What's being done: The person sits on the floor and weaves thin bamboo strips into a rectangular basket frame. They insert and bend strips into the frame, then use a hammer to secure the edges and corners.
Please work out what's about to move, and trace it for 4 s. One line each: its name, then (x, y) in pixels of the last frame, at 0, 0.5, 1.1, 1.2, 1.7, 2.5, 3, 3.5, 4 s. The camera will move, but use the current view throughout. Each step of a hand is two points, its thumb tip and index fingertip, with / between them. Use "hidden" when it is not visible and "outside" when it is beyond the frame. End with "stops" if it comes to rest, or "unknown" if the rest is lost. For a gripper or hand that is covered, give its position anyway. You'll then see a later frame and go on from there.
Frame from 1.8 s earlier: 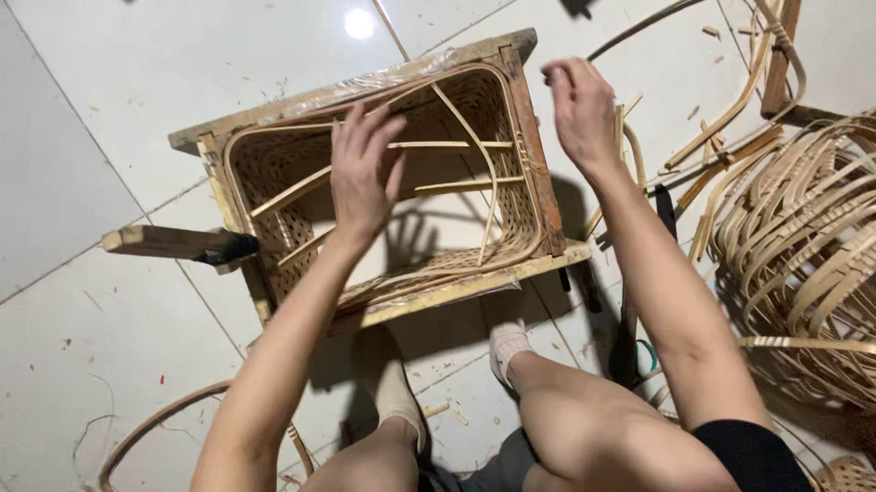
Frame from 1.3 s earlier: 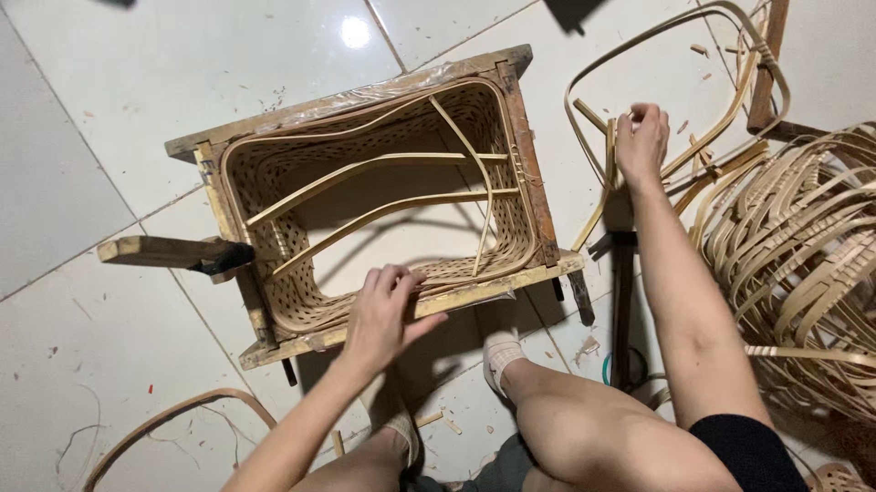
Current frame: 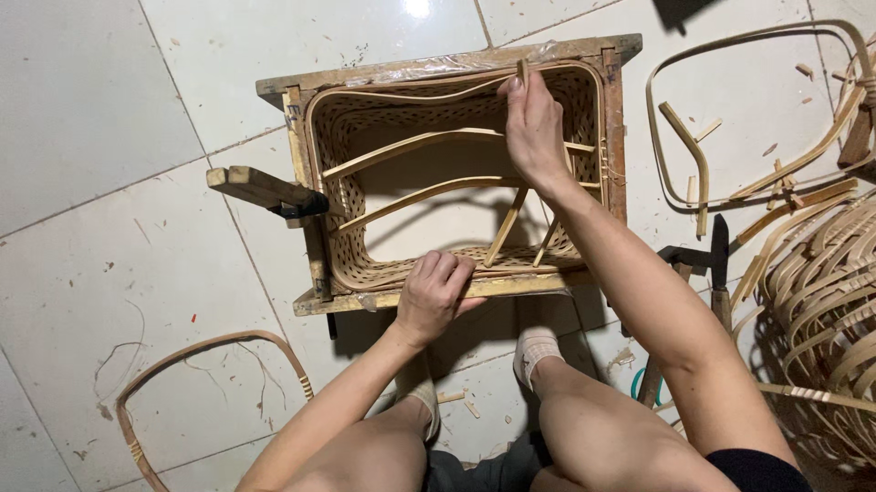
bent bamboo strip: (695, 153) (695, 153) (695, 153) (695, 153) (695, 153) (695, 153) (695, 153) (655, 134) (570, 179)
left hand: (486, 301)/(466, 263) (476, 130)/(464, 94) (472, 73)/(462, 49) (466, 68)/(460, 43) (454, 63)/(459, 42) (435, 302)/(424, 258) (434, 316)/(423, 280) (445, 319)/(429, 282) (456, 314)/(439, 283)
right hand: (517, 78)/(506, 92) (505, 87)/(506, 106) (498, 87)/(507, 104) (498, 92)/(505, 108) (502, 103)/(502, 101) (463, 276)/(444, 260) (476, 288)/(461, 256) (654, 132)/(659, 124) outside/(577, 6)

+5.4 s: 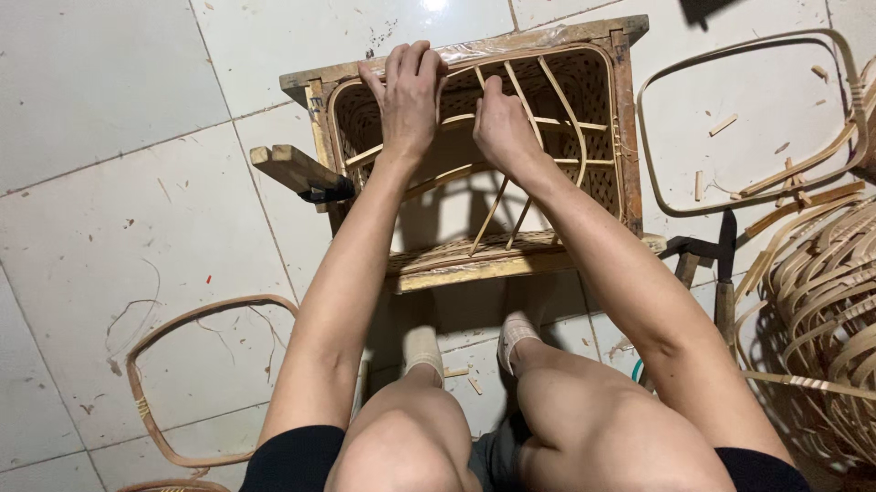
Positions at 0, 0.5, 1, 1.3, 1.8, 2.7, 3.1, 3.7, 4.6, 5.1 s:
bent bamboo strip: (502, 184) (498, 184) (492, 165) stops
bent bamboo strip: hidden hidden hidden hidden hidden hidden hidden hidden (607, 142) (601, 112)
left hand: (447, 60)/(442, 40) (438, 58)/(442, 37) (418, 70)/(411, 42) (355, 148)/(345, 112) (400, 93)/(401, 79) (396, 97)/(386, 84) (394, 95)/(385, 82) (394, 91)/(384, 84) (350, 119)/(347, 109) (343, 116)/(343, 106)
right hand: (470, 83)/(479, 86) (457, 85)/(466, 84) (414, 75)/(415, 18) (398, 84)/(394, 18) (400, 83)/(393, 27) (410, 76)/(394, 36) (416, 80)/(399, 45) (410, 67)/(389, 32) (683, 181)/(686, 172) (611, 110)/(604, 108)

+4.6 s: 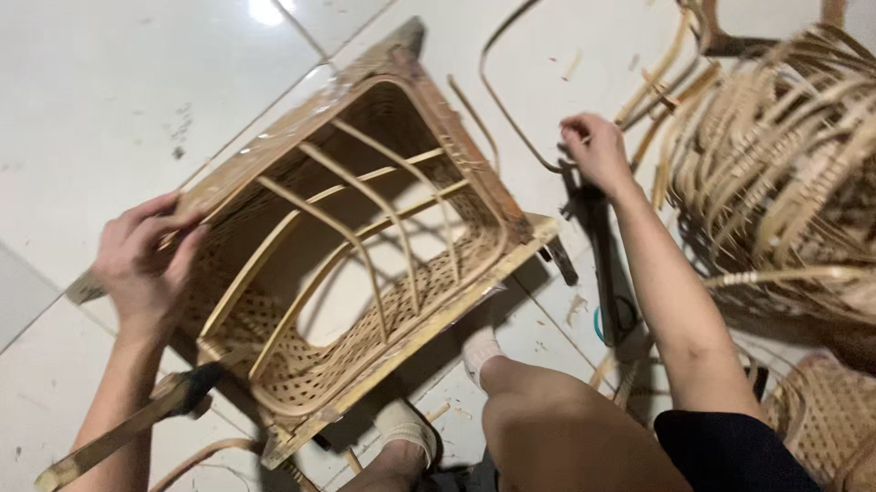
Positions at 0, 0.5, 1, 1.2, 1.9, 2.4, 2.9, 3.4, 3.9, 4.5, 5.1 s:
hammer with wooden handle: (597, 253) (597, 253) (597, 253) (597, 253) (597, 253) (597, 253) (597, 253) (597, 253) (606, 196) (167, 251) (201, 224)
bent bamboo strip: (476, 120) (455, 95) (400, 217) (344, 265) (355, 261) (356, 261) (354, 264) (321, 261) stops
left hand: (200, 232)/(191, 224) (191, 234)/(184, 225) (225, 207)/(210, 204) (233, 198)/(218, 195) (232, 193)/(207, 177) (239, 189)/(220, 183) (231, 194)/(214, 193) (168, 257)/(175, 239) (188, 230)/(89, 218) (215, 259)/(146, 244) (151, 289)/(118, 263)
right hand: (560, 129)/(559, 118) (463, 93)/(456, 92) (314, 57)/(307, 56) (229, 171)/(232, 167) (259, 199)/(275, 193) (279, 193)/(280, 190) (280, 202)/(277, 192) (494, 129)/(480, 103) (596, 196)/(618, 187) (304, 215)/(241, 193) (330, 195)/(274, 169)

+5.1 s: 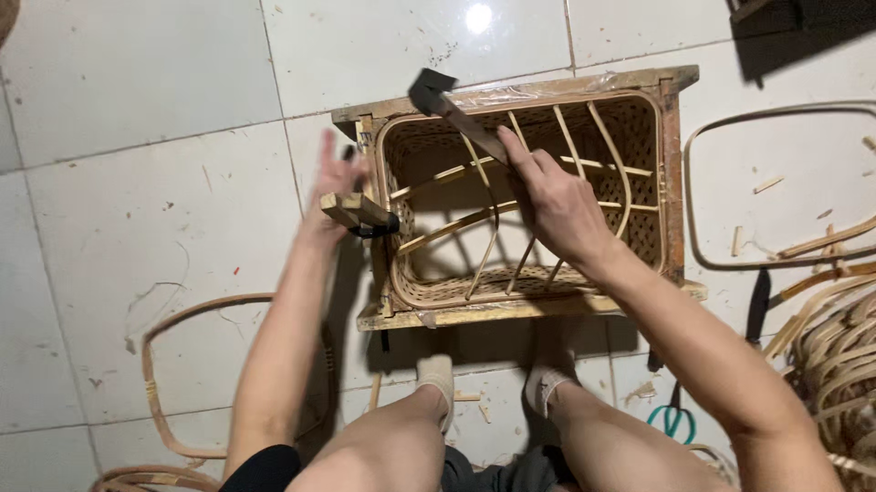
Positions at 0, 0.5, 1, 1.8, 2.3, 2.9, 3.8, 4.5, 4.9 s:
hammer with wooden handle: (465, 126) (580, 134) (693, 148) (646, 347) (559, 345) (447, 311) (605, 288) (564, 299) (466, 255)
wooden clamp with black band: (360, 215) (360, 215) (360, 215) (360, 215) (360, 215) (360, 215) (253, 234) (290, 382) (290, 382)
left hand: (343, 157)/(321, 126) outside/(656, 431) outside (436, 333)/(474, 304) (400, 290)/(359, 247) (368, 270)/(354, 230) (268, 221)/(268, 242) (406, 287)/(385, 245) (400, 273)/(380, 245)
right hand: (525, 171)/(506, 125) (596, 194)/(608, 142) (676, 217)/(700, 175) (671, 435)/(689, 404) (605, 364)/(594, 320) (520, 328)/(479, 299) (615, 336)/(628, 301) (589, 345)/(594, 309) (522, 293)/(509, 252)

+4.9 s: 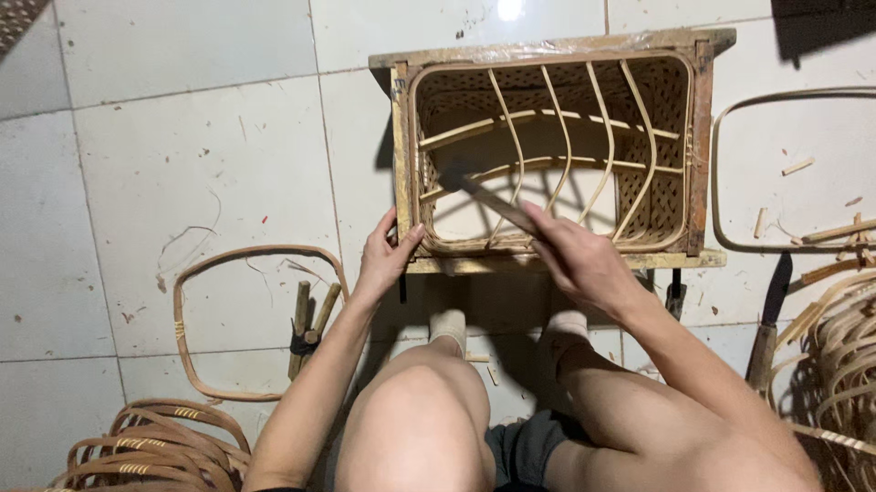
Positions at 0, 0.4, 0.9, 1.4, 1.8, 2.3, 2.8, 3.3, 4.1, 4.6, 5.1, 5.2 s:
woven basket in wooden mold: (550, 153) (550, 153) (550, 153) (534, 169) (539, 152) (354, 3) (354, 5) (339, 16) outside stops
woven basket in wooden mold: hidden hidden hidden hidden outside outside outside outside outside outside (820, 31) (784, 69)
hammer with wooden handle: (490, 201) (440, 133) (786, 193) (716, 317) (708, 300) (708, 300) (711, 290) (726, 312) stops
left hand: (420, 229)/(402, 203) (425, 225)/(404, 209) (473, 279)/(476, 242) (468, 280)/(468, 250) (470, 269)/(469, 237) (427, 165)/(423, 120) (431, 147)/(443, 101) (504, 140)/(496, 128) unknown
right hand: (541, 249)/(532, 204) (511, 166)/(477, 129) (732, 260)/(773, 235) (691, 334)/(728, 321) (651, 268)/(672, 253) (521, 195)/(532, 151) (671, 301)/(699, 287) (689, 247)/(722, 219) (814, 72)/(848, 46) (769, 22)/(785, 24) (602, 195)/(611, 199) (592, 234)/(595, 233)

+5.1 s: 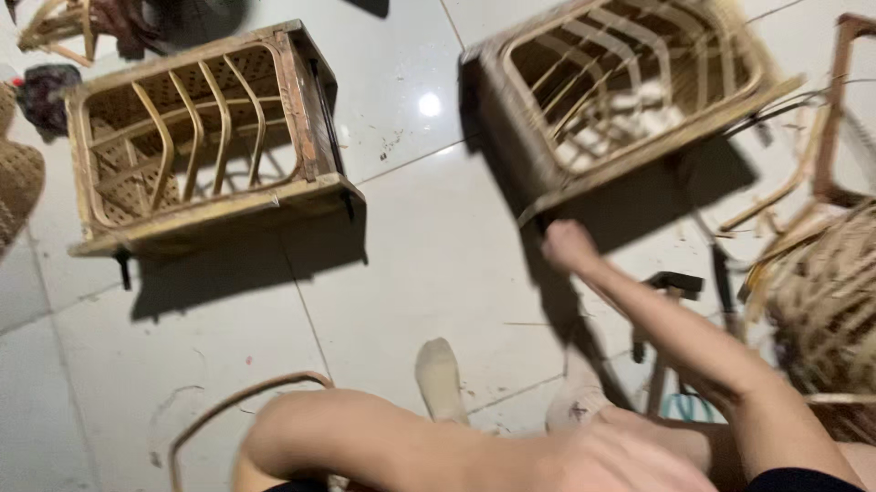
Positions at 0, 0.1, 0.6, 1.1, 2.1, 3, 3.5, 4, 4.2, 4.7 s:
woven basket in wooden mold: (623, 89) (611, 120) (624, 161) (622, 188) (534, 312) (539, 313) (540, 307) (536, 285) (515, 288) (517, 294)
bunch of bamboo brace strips: (657, 61) (657, 61) (657, 61) (657, 61) (500, 320) (557, 341) (550, 271) (534, 226) (496, 238) (507, 276)
right hand: (544, 240)/(554, 242) (549, 276)/(551, 275) (505, 202)/(513, 156) (515, 221)/(507, 196) (458, 327)/(493, 317) (448, 315)/(476, 296) (478, 270)/(478, 261) (488, 239)/(487, 225) (490, 230)/(479, 215) (508, 243)/(504, 231)

